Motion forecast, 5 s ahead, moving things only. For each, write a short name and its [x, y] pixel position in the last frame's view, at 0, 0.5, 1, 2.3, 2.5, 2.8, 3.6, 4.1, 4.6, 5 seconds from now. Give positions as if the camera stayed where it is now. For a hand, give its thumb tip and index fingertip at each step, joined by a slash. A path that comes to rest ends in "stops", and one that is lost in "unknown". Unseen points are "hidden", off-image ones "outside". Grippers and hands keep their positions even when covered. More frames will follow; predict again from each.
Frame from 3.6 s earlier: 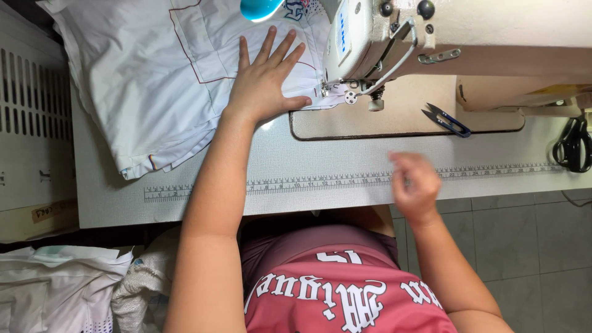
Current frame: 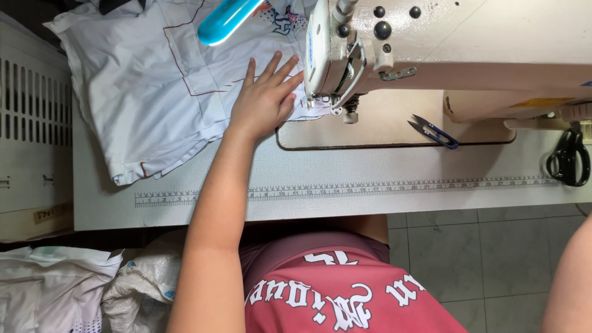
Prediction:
white printed shorts with red piping: [188, 81] [188, 81] [182, 89] [149, 98] [147, 98] [143, 97] [136, 95] [133, 93] [131, 96] [143, 97]
blue-handled thread snips: [435, 133] [435, 133] [435, 133] [412, 135] [374, 157] [293, 152] [265, 142] [265, 135] [284, 143] [274, 141]
left hand: [294, 96]/[304, 76] [291, 96]/[302, 71] [282, 105]/[289, 77] [254, 126]/[252, 123] [256, 125]/[255, 125] [246, 127]/[244, 129] [250, 122]/[246, 122] [248, 121]/[244, 124] [216, 111]/[226, 92] [245, 140]/[240, 126]

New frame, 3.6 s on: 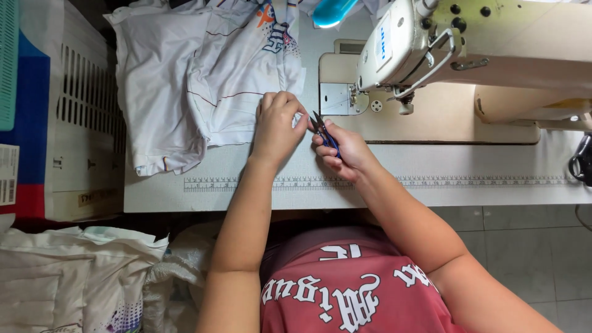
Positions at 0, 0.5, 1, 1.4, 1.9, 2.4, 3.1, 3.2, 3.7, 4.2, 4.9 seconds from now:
blue-handled thread snips: [326, 135] [319, 129] [344, 136] [339, 134] [331, 142] [311, 132] [325, 133] [328, 135] [324, 126] [314, 124] [318, 122]
left hand: [305, 118]/[302, 116] [304, 116]/[300, 119] [281, 104]/[294, 86] [299, 135]/[296, 120] [300, 121]/[299, 118] [295, 115]/[294, 114] [308, 131]/[315, 130] [295, 116]/[301, 105] [290, 116]/[291, 113] [289, 117]/[290, 116] [297, 136]/[302, 148]
right hand: [325, 119]/[315, 129] [319, 115]/[306, 119] [348, 123]/[332, 115] [331, 135]/[326, 114] [322, 145]/[322, 127] [309, 138]/[309, 123] [321, 137]/[320, 122] [325, 139]/[326, 122] [317, 133]/[319, 113] [314, 130]/[311, 115] [317, 128]/[316, 113]

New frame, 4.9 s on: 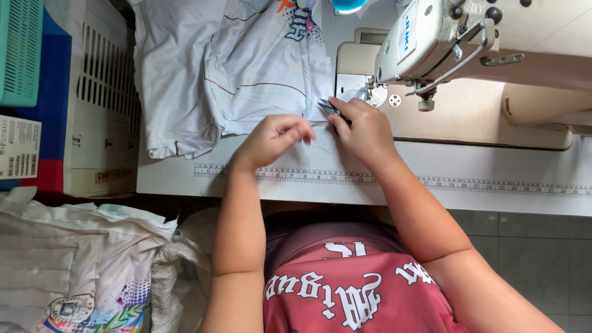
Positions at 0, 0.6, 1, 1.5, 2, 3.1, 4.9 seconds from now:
white printed shorts with red piping: [228, 72] [231, 72] [230, 72] [231, 71] [233, 70] [233, 61] [349, 211]
blue-handled thread snips: [333, 110] [329, 117] [317, 114] [316, 112] [368, 119] [381, 130] hidden
left hand: [310, 124]/[314, 137] [302, 111]/[300, 109] [297, 109]/[298, 107] [298, 109]/[298, 109] [303, 103]/[306, 93] [271, 94]/[263, 64] [171, 213]/[148, 213]
right hand: [331, 117]/[331, 101] [329, 123]/[329, 108] [320, 121]/[317, 107] [316, 118]/[314, 106] [357, 121]/[360, 102] [372, 134]/[379, 113] [577, 117]/outside

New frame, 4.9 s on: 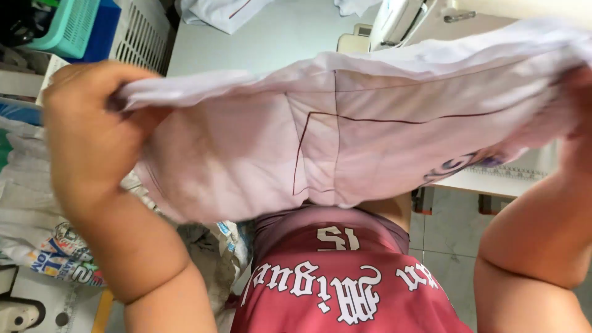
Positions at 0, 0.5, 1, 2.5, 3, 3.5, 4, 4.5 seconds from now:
white printed shorts with red piping: [333, 134] [338, 133] [349, 128] [328, 119] [316, 115] [309, 104] [307, 97] [312, 101]
blue-handled thread snips: hidden [421, 129] [447, 129] [492, 144] stops
left hand: [188, 92]/[172, 85] [309, 109]/[300, 83] [272, 94]/[256, 83] [340, 103]/[349, 77] [304, 79]/[295, 51] [313, 72]/[307, 44] [350, 94]/[358, 72] [344, 92]/[355, 75]
right hand: [543, 98]/[556, 93] [415, 125]/[424, 113] [436, 121]/[443, 110] [377, 119]/[379, 94] [372, 121]/[379, 97] [367, 135]/[373, 111] [365, 117]/[369, 94] [369, 112]/[370, 90]

